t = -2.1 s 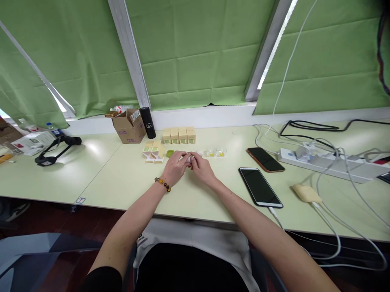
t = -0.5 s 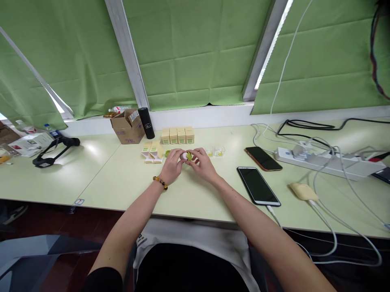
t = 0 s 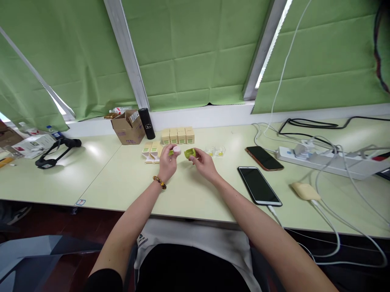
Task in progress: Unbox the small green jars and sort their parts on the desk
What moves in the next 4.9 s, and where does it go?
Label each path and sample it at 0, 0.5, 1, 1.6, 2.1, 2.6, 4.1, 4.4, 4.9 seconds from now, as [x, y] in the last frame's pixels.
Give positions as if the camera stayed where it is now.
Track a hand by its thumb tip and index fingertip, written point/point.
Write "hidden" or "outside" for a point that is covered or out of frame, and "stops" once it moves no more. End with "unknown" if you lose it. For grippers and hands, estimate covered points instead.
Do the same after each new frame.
small green jar: [190, 153] [188, 157] [181, 170] [182, 173] [186, 169] [185, 159] [175, 153] stops
pale pink jar insert: [176, 149] [168, 147] [177, 148] [192, 151] [192, 151] hidden [191, 151] stops
left hand: [178, 151]/[177, 147] [166, 146]/[169, 146] [180, 148]/[177, 142] [192, 153]/[193, 151] [192, 154]/[193, 150] [188, 165]/[191, 154] [179, 158]/[177, 149] stops
right hand: [189, 156]/[189, 151] [187, 159]/[187, 158] [183, 176]/[181, 168] [186, 178]/[181, 171] [188, 174]/[186, 167] [187, 163]/[184, 156] [201, 154]/[199, 151] [200, 156]/[198, 151] [195, 153]/[193, 150]

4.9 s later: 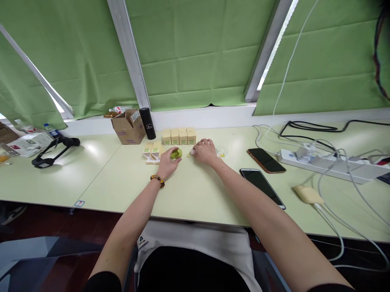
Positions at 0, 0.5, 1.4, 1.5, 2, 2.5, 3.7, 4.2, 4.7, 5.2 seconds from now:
small green jar: [176, 153] [178, 150] [189, 157] stops
left hand: [180, 159]/[179, 149] [181, 151]/[181, 148] [186, 160]/[183, 150] [185, 161]/[184, 152] [187, 159]/[185, 158] [187, 159]/[184, 160] [186, 164]/[186, 154] [187, 162]/[189, 155] [186, 162]/[190, 155] [186, 160]/[187, 153]
right hand: [197, 154]/[194, 151] [192, 155]/[190, 144] [187, 163]/[189, 153] [188, 162]/[188, 153] [187, 163]/[188, 152] [187, 162]/[187, 152] [193, 159]/[189, 154] [192, 159]/[187, 159] [193, 158]/[189, 160] [192, 158]/[190, 162]

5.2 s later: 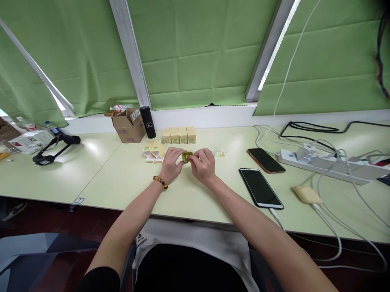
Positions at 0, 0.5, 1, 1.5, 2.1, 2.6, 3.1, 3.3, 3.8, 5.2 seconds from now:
small green jar: [186, 157] [187, 155] [176, 149] [172, 148] [173, 147] [174, 146] [179, 150] stops
left hand: [185, 159]/[187, 151] [184, 157]/[185, 150] [176, 153]/[175, 144] [173, 151]/[174, 152] [173, 148]/[171, 149] [171, 145]/[173, 150] [179, 154]/[179, 154] [179, 155]/[178, 155] [177, 155]/[177, 149] [179, 154]/[181, 150]
right hand: [191, 157]/[189, 160] [191, 158]/[188, 161] [197, 151]/[194, 154] [188, 154]/[184, 155] [191, 156]/[187, 155] [185, 169]/[183, 171] [185, 169]/[183, 171] [185, 170]/[184, 172] [185, 169]/[184, 172] [187, 166]/[186, 165]

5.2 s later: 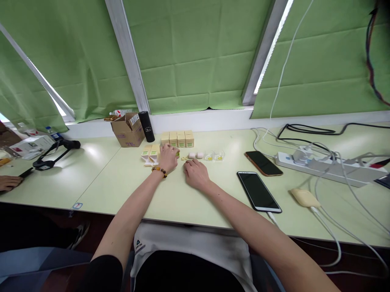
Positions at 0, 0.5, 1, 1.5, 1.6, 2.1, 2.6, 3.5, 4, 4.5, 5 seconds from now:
small yellow carton: [190, 140] [190, 140] [190, 140] [190, 140] [190, 140] [190, 140] [190, 140] [194, 136] [181, 160] [181, 163] [189, 163]
left hand: [177, 157]/[179, 153] [181, 166]/[183, 164] [182, 167]/[182, 165] [181, 159]/[181, 161] [182, 158]/[181, 160] [183, 157]/[181, 161] [183, 145]/[186, 137] [189, 136]/[187, 132] [178, 154]/[172, 153] [177, 161]/[173, 156] [173, 164]/[174, 157]
right hand: [185, 170]/[185, 168] [186, 169]/[184, 165] [186, 169]/[184, 165] [185, 169]/[185, 167] [185, 169]/[185, 167] [184, 170]/[185, 167] [184, 170]/[185, 168] [186, 168]/[185, 166] [196, 165]/[191, 158] [181, 173]/[186, 157] [191, 167]/[193, 152]

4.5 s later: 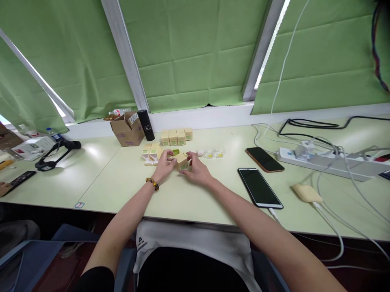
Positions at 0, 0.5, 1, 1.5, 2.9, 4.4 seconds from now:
left hand: [177, 159]/[173, 154] [173, 162]/[174, 156] [174, 167]/[177, 156] [177, 168]/[179, 155] [178, 164]/[184, 156] [181, 164]/[181, 148]
right hand: [181, 171]/[186, 155] [191, 165]/[193, 150] [191, 167]/[191, 150] [190, 165]/[190, 152] [186, 163]/[187, 148] [193, 161]/[185, 156]

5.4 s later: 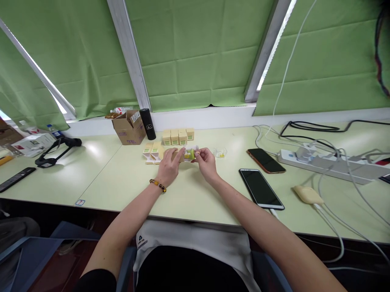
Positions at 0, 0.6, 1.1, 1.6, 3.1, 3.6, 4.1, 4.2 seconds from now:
small yellow carton: [179, 156] [173, 148] [183, 153] [190, 147] [188, 149] [188, 152] [192, 154] [192, 154]
small green jar with clear cover: [190, 155] [188, 169] stops
left hand: [177, 159]/[183, 147] [170, 151]/[164, 140] [175, 153]/[180, 148] [182, 159]/[181, 146] [184, 160]/[180, 150] [189, 166]/[181, 148] [182, 159]/[182, 154] [184, 160]/[184, 157]
right hand: [195, 151]/[197, 154] [189, 164]/[189, 165] [187, 158]/[186, 156] [191, 152]/[193, 150] [190, 152]/[192, 151] [190, 153]/[188, 153] [193, 152]/[194, 152] [192, 153]/[193, 153]

